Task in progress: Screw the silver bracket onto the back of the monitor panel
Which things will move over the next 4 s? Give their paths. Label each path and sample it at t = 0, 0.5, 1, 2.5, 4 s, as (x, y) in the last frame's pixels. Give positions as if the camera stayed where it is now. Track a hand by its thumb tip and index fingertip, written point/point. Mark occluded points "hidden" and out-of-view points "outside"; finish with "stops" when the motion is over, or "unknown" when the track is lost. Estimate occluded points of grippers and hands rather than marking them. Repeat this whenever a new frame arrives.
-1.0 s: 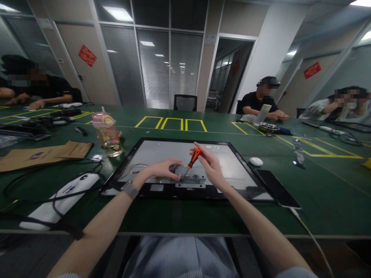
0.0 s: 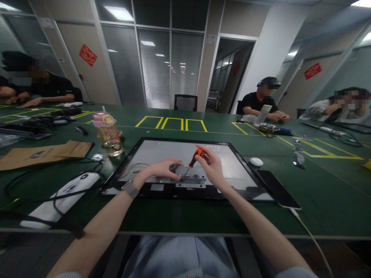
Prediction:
right hand: (198, 156)/(196, 145) (198, 156)/(195, 145) (200, 154)/(195, 149) (201, 155)/(196, 143) (199, 156)/(195, 153)

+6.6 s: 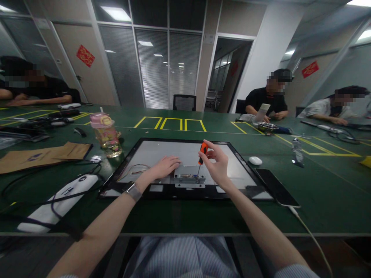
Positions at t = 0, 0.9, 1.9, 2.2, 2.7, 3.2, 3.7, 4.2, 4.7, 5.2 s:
orange and black screwdriver: (201, 158) (201, 161) (205, 159) (214, 153) (221, 153) (221, 157) (221, 158) (219, 159) (213, 163) (211, 164)
left hand: (179, 164)/(181, 162) (179, 164)/(181, 162) (179, 165)/(181, 162) (180, 164)/(182, 160) (201, 181)/(200, 183) (199, 182)/(200, 185) (196, 182)/(195, 184) (195, 184)/(195, 184) (194, 173)/(195, 175) (186, 164)/(188, 166)
right hand: (201, 153)/(204, 141) (201, 156)/(202, 146) (201, 158)/(202, 148) (216, 147)/(222, 138) (227, 142)/(231, 143) (226, 146)/(229, 146) (225, 147)/(228, 147) (226, 152)/(231, 145) (217, 158)/(221, 149) (214, 160)/(218, 151)

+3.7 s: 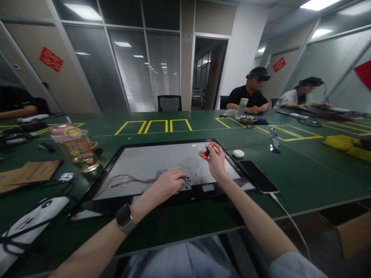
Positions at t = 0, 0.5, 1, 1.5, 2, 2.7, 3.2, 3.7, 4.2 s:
orange and black screwdriver: (206, 156) (203, 158) (197, 163) stops
left hand: (184, 184)/(184, 187) (184, 186)/(184, 186) (181, 175)/(182, 177) (173, 168)/(175, 169) (170, 167)/(173, 167) (170, 168)/(172, 168) (168, 176)/(169, 165) (165, 188)/(169, 169) (165, 189)/(169, 169)
right hand: (209, 144)/(212, 144) (208, 150)/(212, 142) (200, 158)/(204, 148) (198, 160)/(201, 150) (200, 161)/(204, 152) (198, 160)/(201, 151) (195, 156)/(198, 149) stops

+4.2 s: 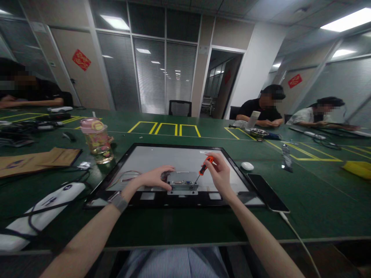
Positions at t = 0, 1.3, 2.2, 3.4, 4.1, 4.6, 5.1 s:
left hand: (170, 190)/(175, 172) (171, 190)/(175, 172) (173, 179)/(176, 172) (171, 189)/(176, 171) stops

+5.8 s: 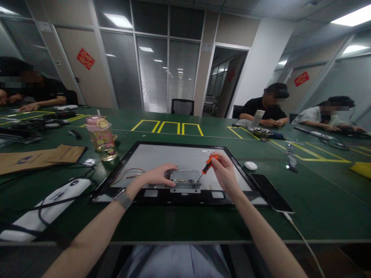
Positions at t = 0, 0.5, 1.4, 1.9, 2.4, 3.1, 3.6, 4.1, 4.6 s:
orange and black screwdriver: (206, 168) (205, 167) (205, 165) (205, 166) (205, 167) (202, 162) (190, 167) stops
left hand: (175, 186)/(178, 170) (175, 186)/(178, 170) (175, 186)/(178, 170) (175, 186)/(178, 170) (175, 186)/(178, 170) (176, 174)/(179, 170) (176, 168)/(180, 170) stops
right hand: (212, 159)/(211, 155) (212, 158)/(210, 155) (214, 158)/(209, 149) (211, 160)/(209, 148) (210, 162)/(208, 151) (207, 157)/(209, 144) (192, 162)/(193, 153) (190, 164)/(191, 155) (192, 160)/(190, 159)

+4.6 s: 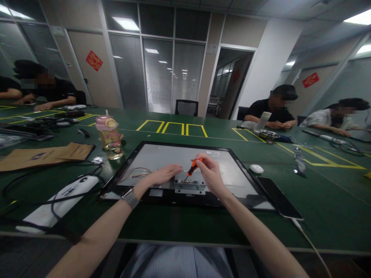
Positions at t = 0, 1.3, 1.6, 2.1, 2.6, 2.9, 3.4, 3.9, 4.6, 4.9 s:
left hand: (181, 170)/(184, 170) (179, 185)/(184, 170) stops
right hand: (197, 161)/(195, 159) (203, 163)/(198, 160) (206, 161)/(200, 158) (206, 162)/(197, 158) (205, 163)/(199, 162) (205, 161)/(198, 156) (202, 164)/(198, 158) (202, 164)/(199, 163) (204, 162)/(201, 154) (202, 167)/(201, 167)

